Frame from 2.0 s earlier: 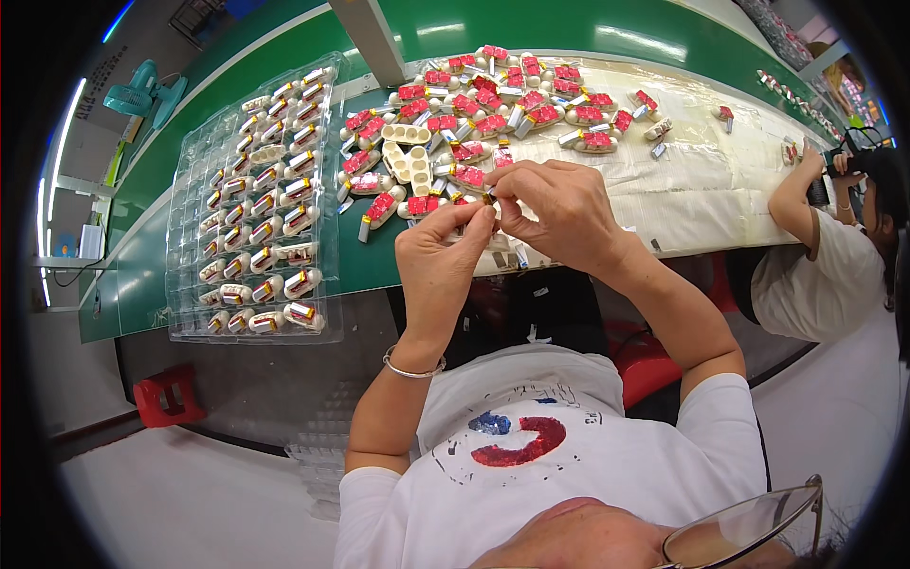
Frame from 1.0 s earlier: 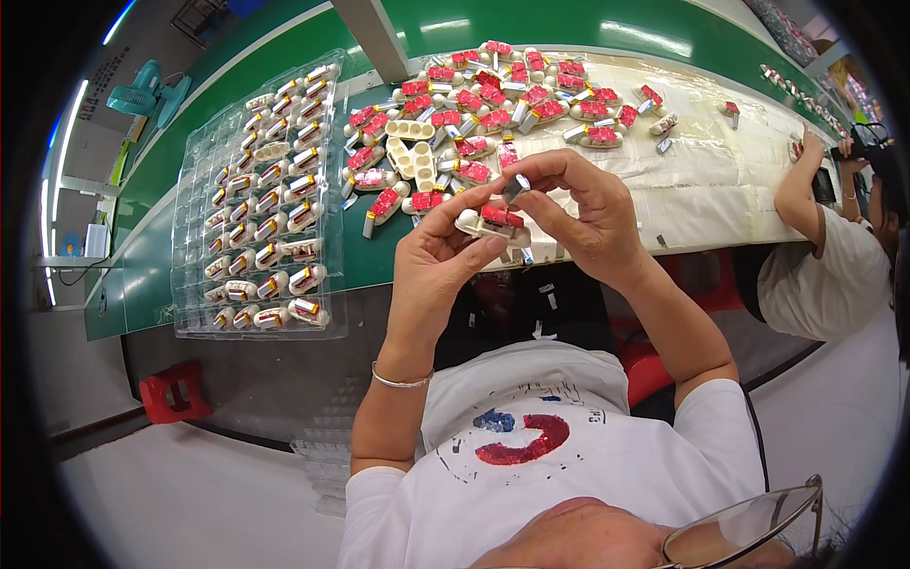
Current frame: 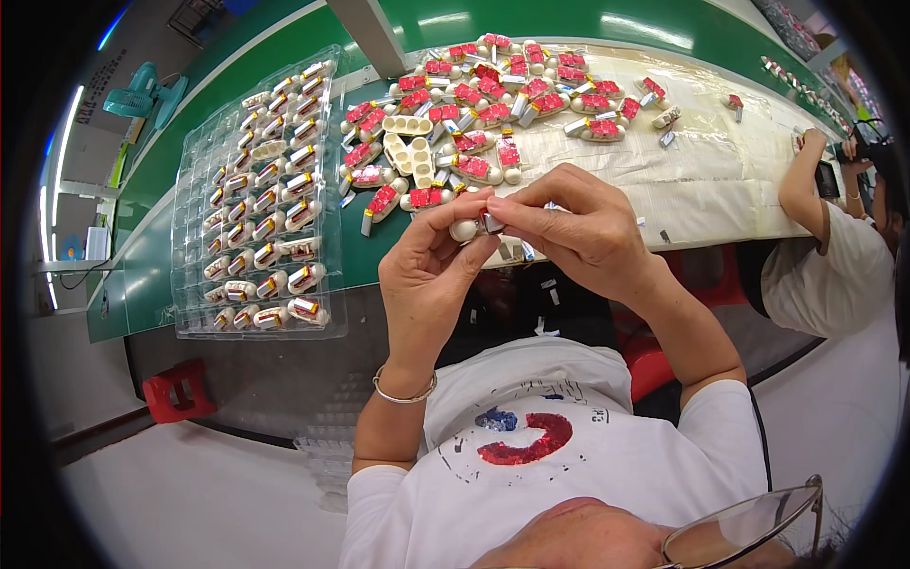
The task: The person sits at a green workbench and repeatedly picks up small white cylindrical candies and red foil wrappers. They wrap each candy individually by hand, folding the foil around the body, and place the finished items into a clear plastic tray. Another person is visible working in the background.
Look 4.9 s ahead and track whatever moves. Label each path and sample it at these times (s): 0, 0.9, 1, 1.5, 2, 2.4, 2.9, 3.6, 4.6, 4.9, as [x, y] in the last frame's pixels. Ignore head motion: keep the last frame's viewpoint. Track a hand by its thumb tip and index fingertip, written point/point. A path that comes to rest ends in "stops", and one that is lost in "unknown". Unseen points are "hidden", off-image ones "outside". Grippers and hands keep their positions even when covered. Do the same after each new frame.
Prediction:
white candy-shaped piece with red and silver foil: [482, 226] [488, 222] [487, 219] [474, 206] [479, 205] [467, 217] [333, 174] [224, 161] hidden hidden
white candy-shaped piece with red and silver foil: [601, 129] [601, 129] [601, 129] [601, 129] [601, 129] [601, 129] [601, 129] [601, 129] [538, 146] [518, 186]
left hand: [491, 240]/[479, 201] [473, 244]/[455, 219] [472, 244]/[454, 219] [463, 212]/[453, 188] [451, 209]/[457, 190] [477, 214]/[478, 194] [349, 180]/[345, 160] [218, 164]/[218, 155] [462, 172]/[470, 140] [545, 192]/[525, 134]
right hand: [516, 232]/[494, 208] [513, 243]/[508, 196] [513, 234]/[502, 197] [505, 193]/[488, 185] [492, 211]/[485, 191] [500, 214]/[493, 192] [498, 202]/[485, 162] [590, 147]/[581, 137] [570, 121]/[564, 119] [551, 149]/[540, 144]

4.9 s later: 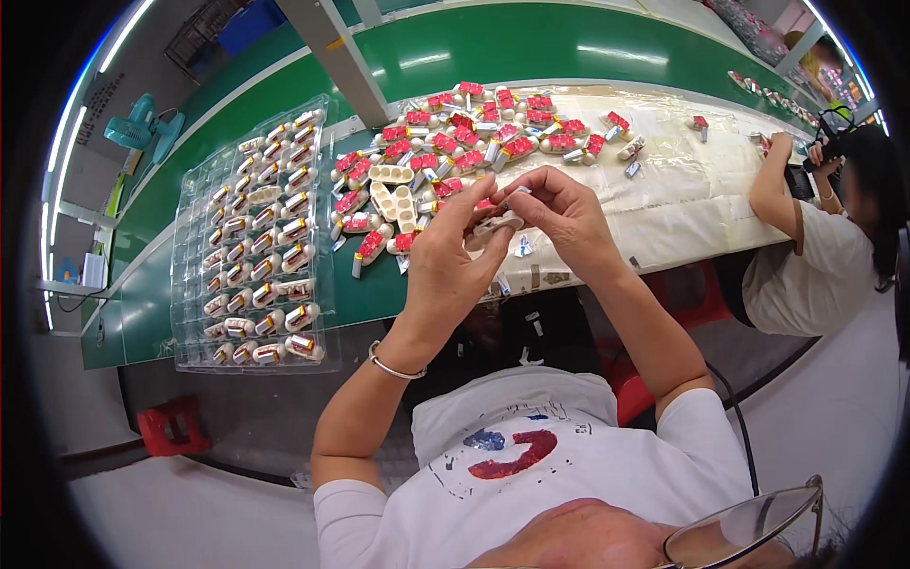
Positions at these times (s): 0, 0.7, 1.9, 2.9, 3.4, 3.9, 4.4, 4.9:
white candy-shaped piece with red and silver foil: [491, 228] [467, 243] [478, 263] [467, 273] [468, 285] [459, 234] stops
left hand: [515, 231]/[495, 180] [479, 246]/[470, 216] [473, 239]/[477, 234] [457, 240]/[471, 238] [467, 242]/[482, 240] [453, 241]/[454, 207] [480, 260]/[467, 215] [464, 256]/[452, 219]
right hand: [519, 192]/[510, 188] [496, 216]/[492, 208] [490, 241]/[501, 238] [521, 241]/[508, 224] [500, 252]/[489, 219] [494, 221]/[483, 193] [489, 224]/[486, 192] [492, 242]/[477, 208]

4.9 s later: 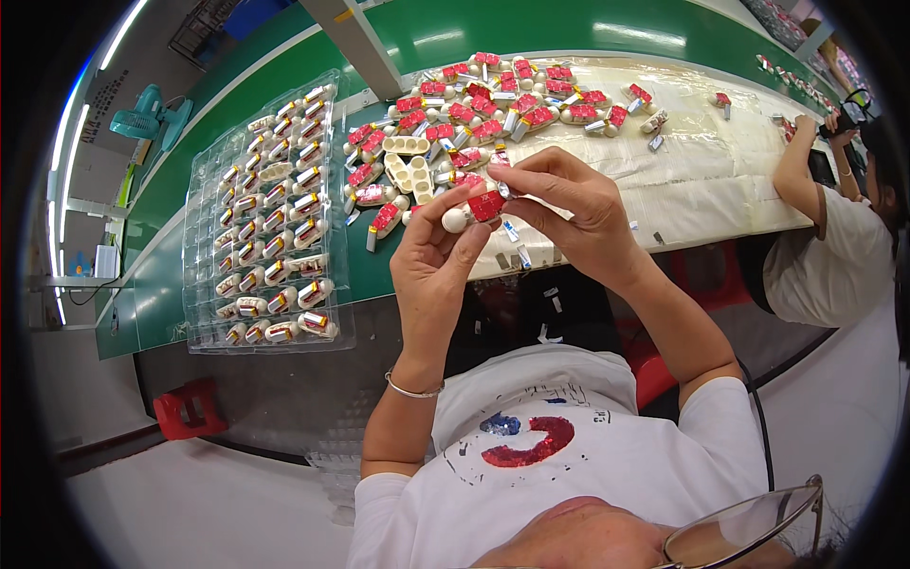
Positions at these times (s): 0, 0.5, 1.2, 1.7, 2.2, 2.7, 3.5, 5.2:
white candy-shaped piece with red and silver foil: [479, 209] [474, 218] [479, 225] [471, 224] [467, 230] [459, 217] [455, 212] [224, 174]
left hand: [483, 227]/[470, 189] [476, 233]/[464, 197] [484, 242]/[471, 202] [467, 236]/[455, 203] [453, 244]/[439, 206] [445, 225]/[440, 196] [449, 217]/[444, 193] [220, 173]/[221, 162]
right hand: [512, 212]/[496, 175] [507, 232]/[499, 208] [513, 241]/[502, 220] [497, 252]/[491, 213] [495, 249]/[490, 202] [486, 231]/[474, 194] [485, 208]/[472, 188] [614, 132]/[605, 129]

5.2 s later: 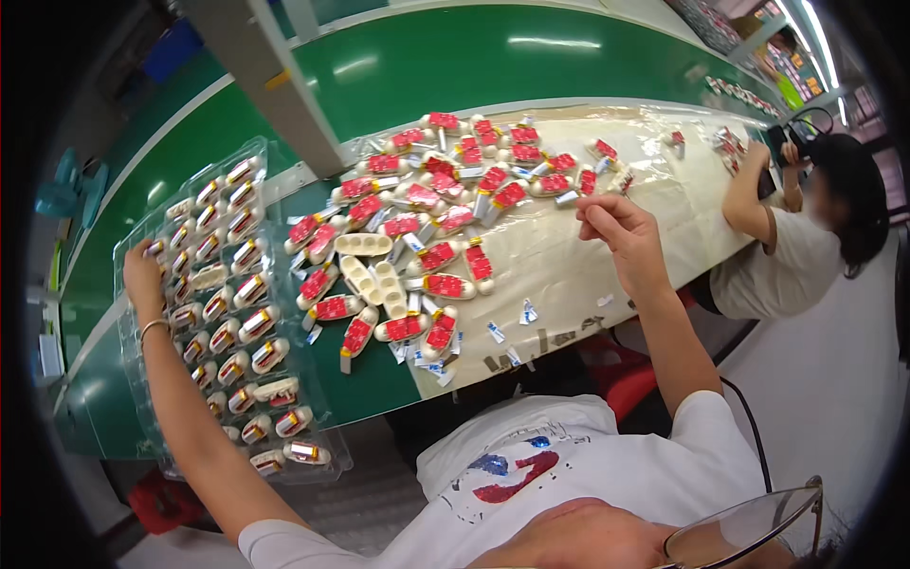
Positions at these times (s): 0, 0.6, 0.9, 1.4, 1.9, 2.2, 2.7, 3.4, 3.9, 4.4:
white candy-shaped piece with red and silver foil: [151, 250] hidden hidden hidden hidden hidden [174, 296] stops
white candy-shaped piece with red and silver foil: [586, 182] [587, 193] [571, 237] [469, 342] [468, 362] [457, 376] [469, 367] [471, 366] [466, 371] [478, 381]
left hand: [146, 255]/[146, 240] [269, 254]/[272, 232] [520, 348]/[530, 306] [477, 343]/[463, 295] [467, 344]/[465, 325] [457, 336]/[469, 329] [467, 329]/[478, 327] [468, 328]/[474, 322] [461, 335]/[470, 325] [472, 347]/[485, 331]
right hand: [593, 209]/[582, 204] [578, 210]/[582, 195] [571, 217]/[569, 203] [500, 334]/[482, 302] [492, 345]/[483, 332] [491, 343]/[491, 331] [504, 338]/[508, 331] [498, 337]/[503, 328] [516, 299]/[511, 300] [511, 354]/[496, 325]

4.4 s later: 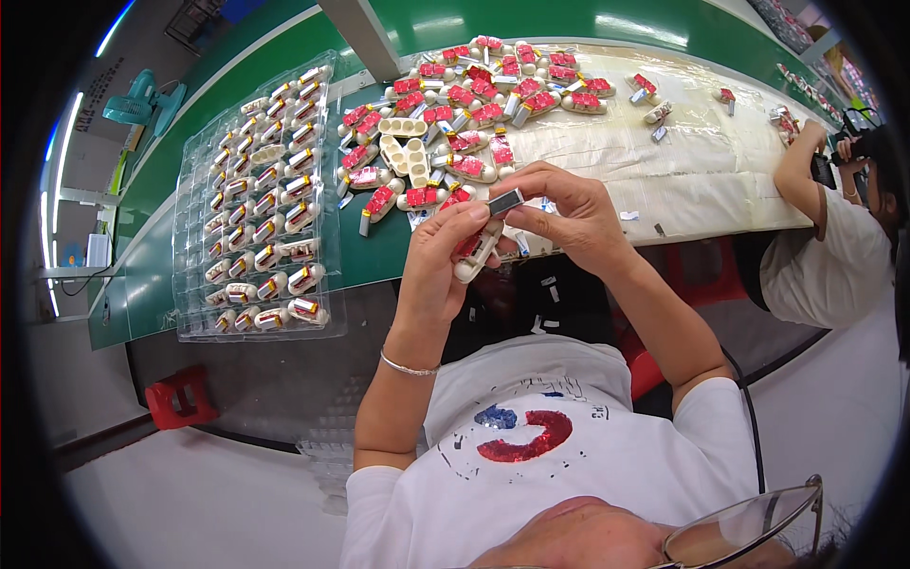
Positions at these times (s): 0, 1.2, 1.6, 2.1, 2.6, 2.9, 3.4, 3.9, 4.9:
white candy-shaped piece with red and silver foil: [476, 250] [470, 217] [470, 222] [462, 231] [454, 220] [460, 219] [451, 212] [454, 203] [463, 201]
left hand: [472, 209]/[491, 204] [482, 235]/[462, 198] [480, 237]/[464, 201] [480, 238]/[462, 214] [428, 226]/[429, 200] [434, 226]/[437, 201] [443, 223]/[434, 198] [445, 213]/[435, 188] [448, 207]/[445, 185]
right hand: [510, 221]/[498, 191] [499, 225]/[481, 200] [500, 231]/[482, 204] [497, 237]/[472, 214] [477, 254]/[461, 196] [480, 239]/[474, 197] [484, 222]/[497, 212] [486, 218]/[492, 213] [496, 210]/[503, 200]

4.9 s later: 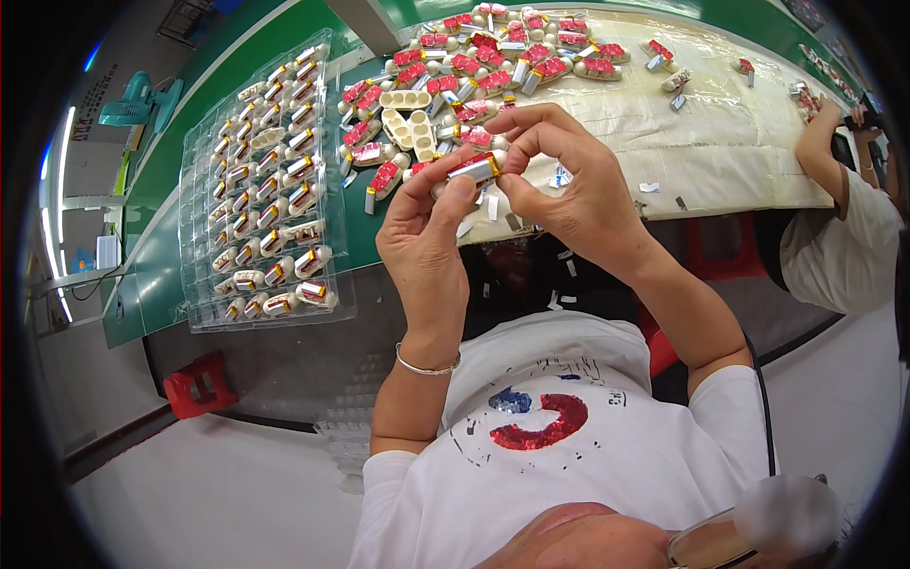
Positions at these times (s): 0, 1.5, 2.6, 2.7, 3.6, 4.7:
white candy-shaped piece with red and silver foil: [471, 174] [453, 190] [459, 178] [458, 177] [267, 148] [230, 121]
left hand: [455, 180]/[451, 157] [460, 197]/[452, 174] [433, 172]/[442, 161] [433, 172]/[442, 160] [274, 156]/[264, 142] [222, 126]/[226, 114]
right hand: [506, 182]/[514, 171] [478, 172]/[466, 164] [483, 175]/[474, 154] [484, 174]/[474, 153] [511, 151]/[496, 132] [585, 138]/[578, 124]

